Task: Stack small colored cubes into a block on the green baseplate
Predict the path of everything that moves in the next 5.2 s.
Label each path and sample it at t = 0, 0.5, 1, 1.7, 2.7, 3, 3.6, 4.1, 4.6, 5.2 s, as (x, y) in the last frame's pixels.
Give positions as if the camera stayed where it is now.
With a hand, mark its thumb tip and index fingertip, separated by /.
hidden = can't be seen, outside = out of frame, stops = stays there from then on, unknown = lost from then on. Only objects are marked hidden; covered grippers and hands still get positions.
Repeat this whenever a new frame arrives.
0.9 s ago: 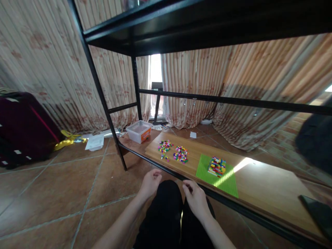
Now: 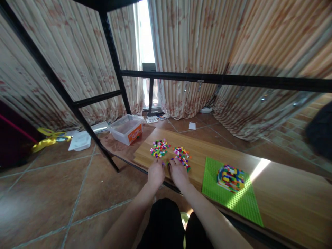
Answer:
lime green cube: hidden hidden hidden hidden (162, 184) (163, 186) (163, 189) (163, 192) (157, 193) hidden
lavender cube: hidden hidden hidden hidden hidden hidden hidden (167, 188) (160, 190) (167, 195)
left hand: (162, 165)/(164, 165) (174, 165)/(176, 161) (181, 168)/(179, 167) (180, 178)/(177, 180) (167, 176)/(169, 177) (177, 179)/(175, 181) (176, 184)/(173, 186) (168, 186)/(167, 187) (160, 187)/(162, 186) (182, 195)/(179, 201)
right hand: (172, 165)/(168, 165) (179, 165)/(175, 163) (182, 167)/(179, 167) (185, 171)/(182, 172) (170, 165)/(167, 165) (176, 175)/(175, 173) (180, 171)/(176, 172) (180, 163)/(177, 161) (162, 161)/(160, 160) (234, 193)/(233, 189)

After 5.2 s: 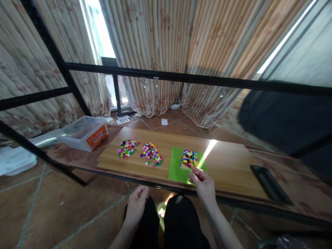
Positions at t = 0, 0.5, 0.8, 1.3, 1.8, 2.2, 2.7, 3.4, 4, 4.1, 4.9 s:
lavender cube: (136, 193) (143, 194) (142, 195) (142, 196) (143, 195) (140, 193) hidden hidden hidden hidden (154, 201)
red cube: (190, 167) (204, 160) (196, 155) (190, 156) hidden hidden hidden hidden hidden hidden hidden
left hand: (150, 188)/(149, 194) (154, 190)/(151, 197) (153, 190)/(151, 197) (152, 190)/(151, 196) (152, 191)/(152, 197) (149, 188)/(148, 194) (123, 157)/(122, 156) (126, 150)/(127, 155) (177, 189)/(174, 198) (177, 189)/(178, 198) (151, 187)/(160, 189)
right hand: (190, 172)/(191, 169) (200, 159)/(197, 157) (196, 157)/(191, 155) (190, 154)/(187, 155) (190, 155)/(186, 156) (191, 157)/(185, 156) (192, 161)/(187, 155) (195, 166)/(192, 162) (180, 194)/(177, 182) (185, 196)/(183, 183) (198, 167)/(197, 163)

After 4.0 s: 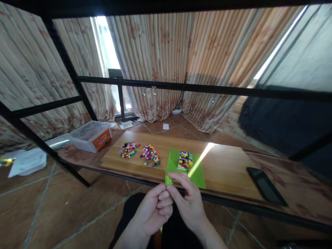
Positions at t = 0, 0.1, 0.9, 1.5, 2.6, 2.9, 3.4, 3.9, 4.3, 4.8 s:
lime green cube: hidden hidden (148, 202) (157, 197) (150, 205) stops
lavender cube: hidden hidden (150, 197) (160, 192) (186, 157) (183, 156) (182, 156) hidden hidden hidden
left hand: (169, 183)/(165, 190) (169, 184)/(169, 190) (148, 185)/(156, 186) (151, 178)/(165, 177) (154, 191)/(160, 192) (156, 192)/(161, 192) (156, 192)/(161, 192) (157, 192)/(161, 192) (157, 193)/(161, 192) (154, 190)/(160, 191)
right hand: (170, 186)/(167, 175) (175, 188)/(173, 177) (191, 166)/(191, 162) (169, 186)/(167, 186) (186, 156)/(184, 158) (183, 155)/(182, 157) (183, 155)/(181, 157) (182, 156)/(181, 158) (184, 159)/(182, 160) (182, 171)/(176, 166)

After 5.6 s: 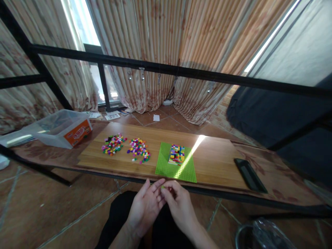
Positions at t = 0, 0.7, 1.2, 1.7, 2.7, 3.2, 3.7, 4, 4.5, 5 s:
lime green cube: (169, 189) (166, 179) (163, 185) (162, 190) (181, 190) (190, 180) hidden hidden hidden hidden
dark green cube: hidden hidden hidden (143, 173) (158, 169) hidden hidden hidden hidden hidden
left hand: (151, 179)/(164, 179) (143, 188)/(149, 188) (133, 162)/(134, 161) (142, 174)/(143, 174) (161, 171)/(159, 177) (178, 173)/(175, 179) (168, 155)/(169, 151) (170, 156)/(172, 151) (170, 157)/(172, 151) (169, 160)/(174, 149)
right hand: (163, 189)/(161, 192) (167, 180)/(164, 175) (165, 183)/(162, 181) (159, 180)/(158, 188) (168, 182)/(166, 179) (176, 176)/(170, 175) (179, 152)/(177, 153) stops

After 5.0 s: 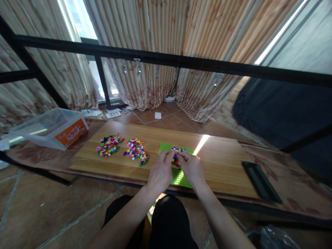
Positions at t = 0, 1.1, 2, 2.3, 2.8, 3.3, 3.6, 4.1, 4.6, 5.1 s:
lime green cube: hidden (202, 179) (191, 168) (181, 179) (183, 176) (178, 156) hidden hidden hidden hidden
lime green cube: hidden hidden hidden hidden hidden (189, 161) (188, 161) (192, 165) (198, 169) (198, 168)
left hand: (168, 165)/(174, 152) (168, 165)/(176, 154) (168, 175)/(172, 163) (181, 179)/(183, 186) (185, 177)/(184, 180) (166, 158)/(170, 149) (168, 161)/(175, 150) (169, 164)/(178, 154) (171, 163)/(178, 154) (165, 165)/(174, 151)
right hand: (179, 155)/(176, 155) (196, 170)/(193, 165) (193, 171)/(188, 162) (184, 180)/(177, 173) (183, 180)/(179, 174) (180, 155)/(178, 153) (181, 156)/(178, 152) (181, 156)/(179, 151) (199, 168)/(199, 163) (202, 167)/(198, 164)

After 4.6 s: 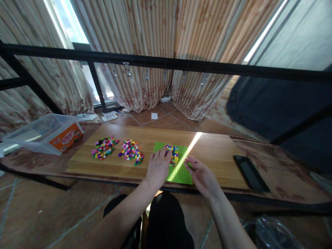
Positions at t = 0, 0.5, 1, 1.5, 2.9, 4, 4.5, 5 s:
lime green cube: (189, 165) (189, 164) (183, 161) (179, 175) (182, 182) (182, 155) (182, 160) (181, 162)
pink cube: hidden hidden hidden hidden (170, 174) (172, 153) hidden hidden
left hand: (165, 161)/(171, 152) (159, 164)/(167, 149) (149, 174)/(154, 163) (125, 165)/(128, 160) (168, 175)/(171, 175) (163, 162)/(164, 153) stops
right hand: (191, 164)/(190, 159) (192, 162)/(189, 160) (183, 165)/(184, 159) (181, 177)/(179, 173) (171, 175)/(170, 175) (174, 150)/(172, 154) (175, 154)/(172, 153) (175, 157)/(171, 152)

